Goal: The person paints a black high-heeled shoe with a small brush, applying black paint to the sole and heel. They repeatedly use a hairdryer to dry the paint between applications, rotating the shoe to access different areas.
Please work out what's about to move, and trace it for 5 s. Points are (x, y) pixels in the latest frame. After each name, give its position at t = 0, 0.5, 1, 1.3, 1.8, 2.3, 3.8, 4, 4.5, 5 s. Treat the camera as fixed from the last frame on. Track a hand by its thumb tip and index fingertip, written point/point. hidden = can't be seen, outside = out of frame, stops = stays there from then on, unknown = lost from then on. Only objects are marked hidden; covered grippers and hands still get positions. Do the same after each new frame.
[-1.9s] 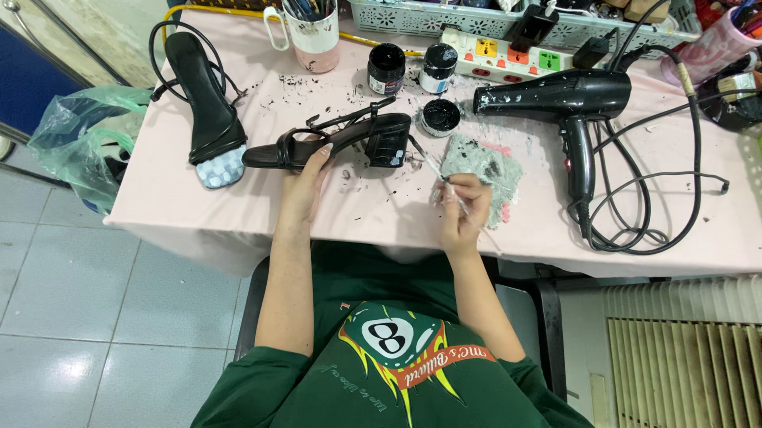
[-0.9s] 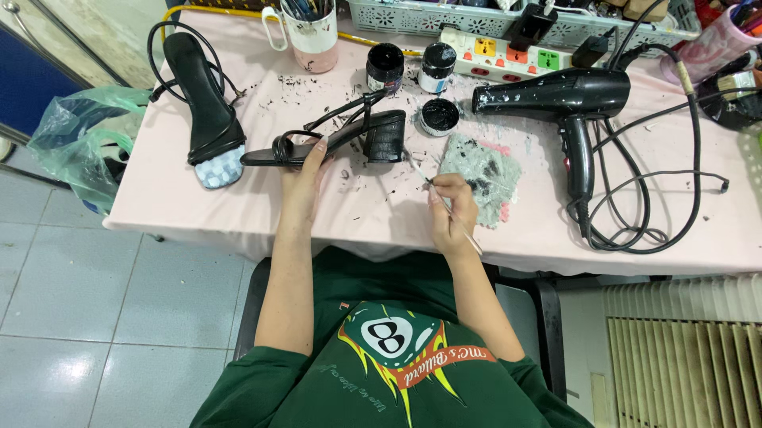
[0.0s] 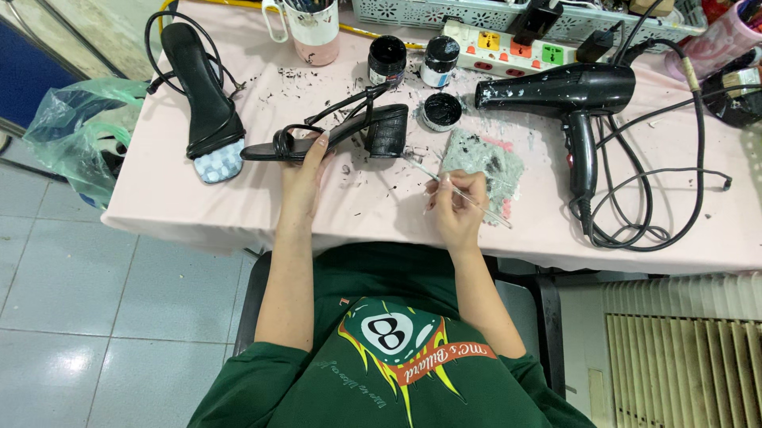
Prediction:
black high-heeled sandal: (331, 133) (331, 134) (333, 135) (333, 135) (331, 134) (331, 134) (334, 137) (344, 136) (362, 139) (360, 138)
small paintbrush: (455, 190) (440, 203) (448, 203) (449, 194) (442, 208) (436, 204) (515, 180) (523, 181) (449, 203) (461, 209)
left hand: (323, 143)/(303, 128) (324, 144)/(309, 131) (324, 143)/(311, 132) (324, 144)/(310, 132) (322, 142)/(309, 130) (323, 143)/(308, 130) (329, 142)/(291, 136) (349, 140)/(301, 129) (385, 144)/(350, 131) (379, 143)/(329, 127)
right hand: (450, 178)/(458, 182) (436, 188)/(442, 196) (441, 186)/(446, 192) (445, 184)/(450, 192) (436, 192)/(442, 199) (437, 191)/(443, 199) (506, 176)/(511, 169) (518, 179)/(520, 172) (441, 193)/(448, 191) (452, 198)/(454, 197)

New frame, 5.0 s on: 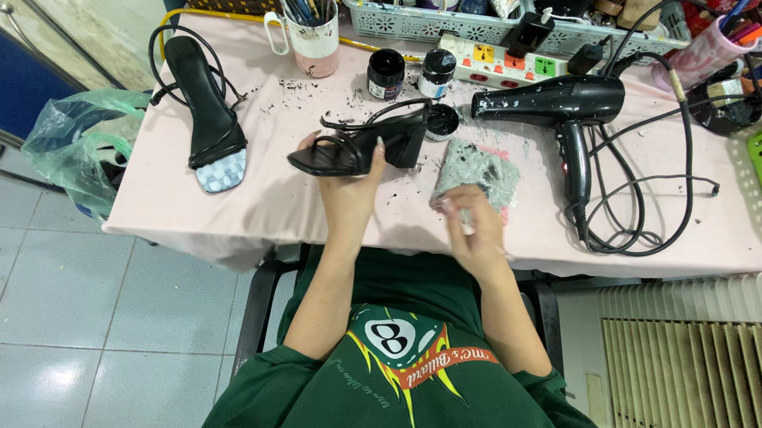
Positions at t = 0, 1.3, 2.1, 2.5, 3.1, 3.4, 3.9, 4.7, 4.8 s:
black high-heeled sandal: (361, 145) (336, 140) stops
small paintbrush: (462, 212) (465, 176) stops
black hairdryer: (557, 102) (557, 102) (525, 80) (506, 103) (529, 129) (526, 126) (489, 132) (507, 116) (493, 126)
left hand: (378, 150)/(331, 135) (328, 143)/(295, 133) (326, 139)/(293, 135) (328, 142)/(299, 139) (328, 139)/(291, 135) (328, 136)/(286, 135) (328, 137)/(293, 133) (329, 138)/(289, 138) (329, 139)/(296, 138)
right hand: (450, 203)/(452, 202) (561, 160)/(579, 158) (547, 140)/(565, 114) (530, 155)/(547, 129) (537, 164)/(560, 156) (534, 157)/(555, 148) (531, 145)/(536, 150) (518, 151)/(542, 137) (512, 159)/(533, 141)

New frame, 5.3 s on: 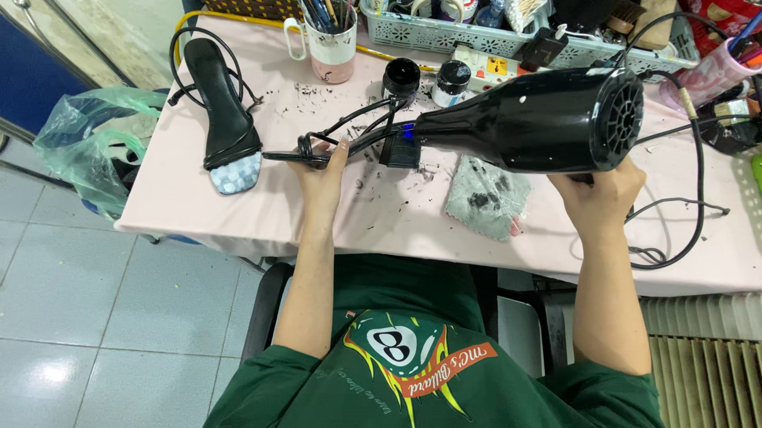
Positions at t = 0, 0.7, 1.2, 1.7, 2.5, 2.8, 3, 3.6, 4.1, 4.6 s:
black high-heeled sandal: (349, 144) (350, 143) (350, 145) (350, 145) (334, 134) (346, 116) (355, 104) (345, 109) (348, 109) (345, 103)
small paintbrush: (485, 183) (485, 183) (485, 183) (485, 183) (485, 183) (485, 183) (516, 178) (533, 118) (543, 52) (531, 48)
black hairdryer: (543, 121) (542, 124) (541, 137) (537, 149) (575, 109) stops
left hand: (343, 144)/(305, 142) (344, 145)/(307, 143) (344, 145)/(309, 142) (343, 146)/(313, 142) (302, 130)/(316, 126) (300, 109)/(327, 109) (303, 97)/(348, 100) (299, 94)/(345, 89) (301, 99)/(339, 94) (314, 89)/(354, 85)
right hand: (544, 161)/(572, 145) (548, 163)/(572, 150) (546, 174)/(570, 164) (538, 175)/(570, 157) (568, 153)/(598, 148) (538, 160)/(551, 156) (488, 189)/(503, 182) (510, 160)/(511, 147) (526, 110)/(524, 107) (505, 126)/(506, 125)

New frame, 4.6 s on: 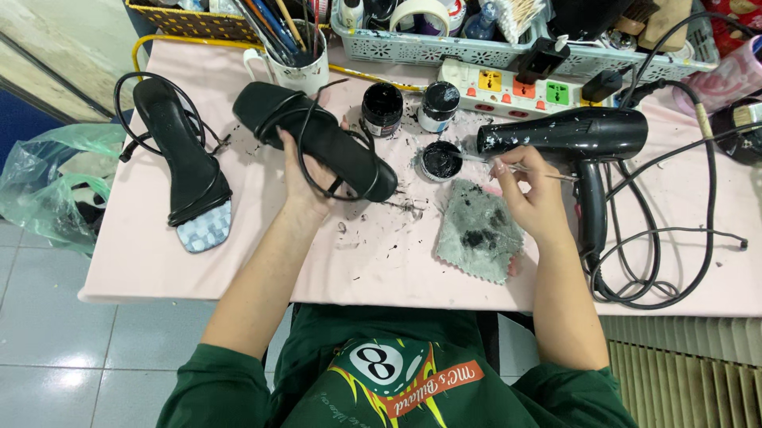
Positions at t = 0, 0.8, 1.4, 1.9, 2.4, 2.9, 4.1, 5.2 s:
black high-heeled sandal: (319, 139) (338, 131) (322, 128) (320, 131) (322, 134) (321, 134) (325, 134) (330, 135)
small paintbrush: (516, 166) (497, 174) (527, 162) (457, 204) (406, 201) (405, 209) (420, 189) (455, 157)
left hand: (283, 128)/(329, 118) (339, 140)/(350, 137) (324, 138)/(334, 132) (307, 137)/(322, 132) (309, 139)/(322, 136) (307, 140)/(319, 135) (306, 138)/(322, 135) (312, 141)/(327, 133)
right hand: (498, 165)/(499, 164) (477, 178)/(479, 173) (517, 156)/(521, 159) (511, 205)/(515, 200) (442, 204)/(445, 203) (435, 207)/(440, 207) (455, 200)/(463, 201) (492, 159)/(492, 163)

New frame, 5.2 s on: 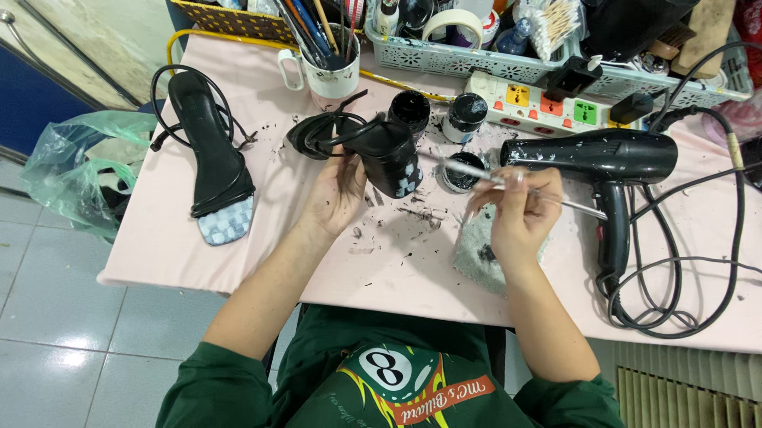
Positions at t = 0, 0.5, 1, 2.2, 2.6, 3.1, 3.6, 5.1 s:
small paintbrush: (510, 184) (508, 203) (485, 232) (484, 229) (491, 226) (509, 199) (508, 194) (471, 240)
right hand: (520, 178)/(519, 182) (510, 191)/(512, 195) (483, 226)/(487, 222) (477, 220)/(483, 222) (484, 221)/(486, 219) (515, 193)/(517, 197) (512, 194)/(514, 195) (467, 229)/(469, 229)

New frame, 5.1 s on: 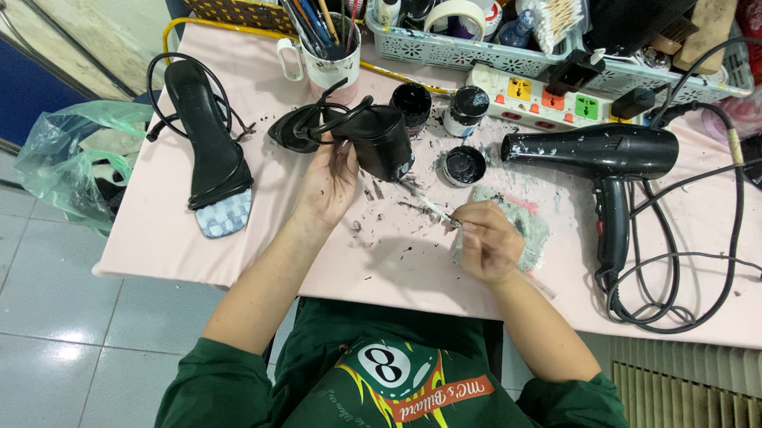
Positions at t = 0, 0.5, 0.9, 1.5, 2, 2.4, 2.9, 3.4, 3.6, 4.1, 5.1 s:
small paintbrush: (473, 235) (470, 235) (470, 239) (460, 241) (471, 238) (553, 198) (534, 177) (513, 183) (529, 201) (477, 238) (492, 216)
right hand: (469, 223)/(470, 224) (469, 223)/(474, 230) (468, 222)/(469, 231) (458, 228)/(457, 235) (464, 226)/(467, 230) (551, 190)/(553, 193) (509, 173)/(515, 174) (506, 178)/(509, 174) (515, 190)/(521, 194) (467, 229)/(471, 228) (488, 210)/(498, 215)

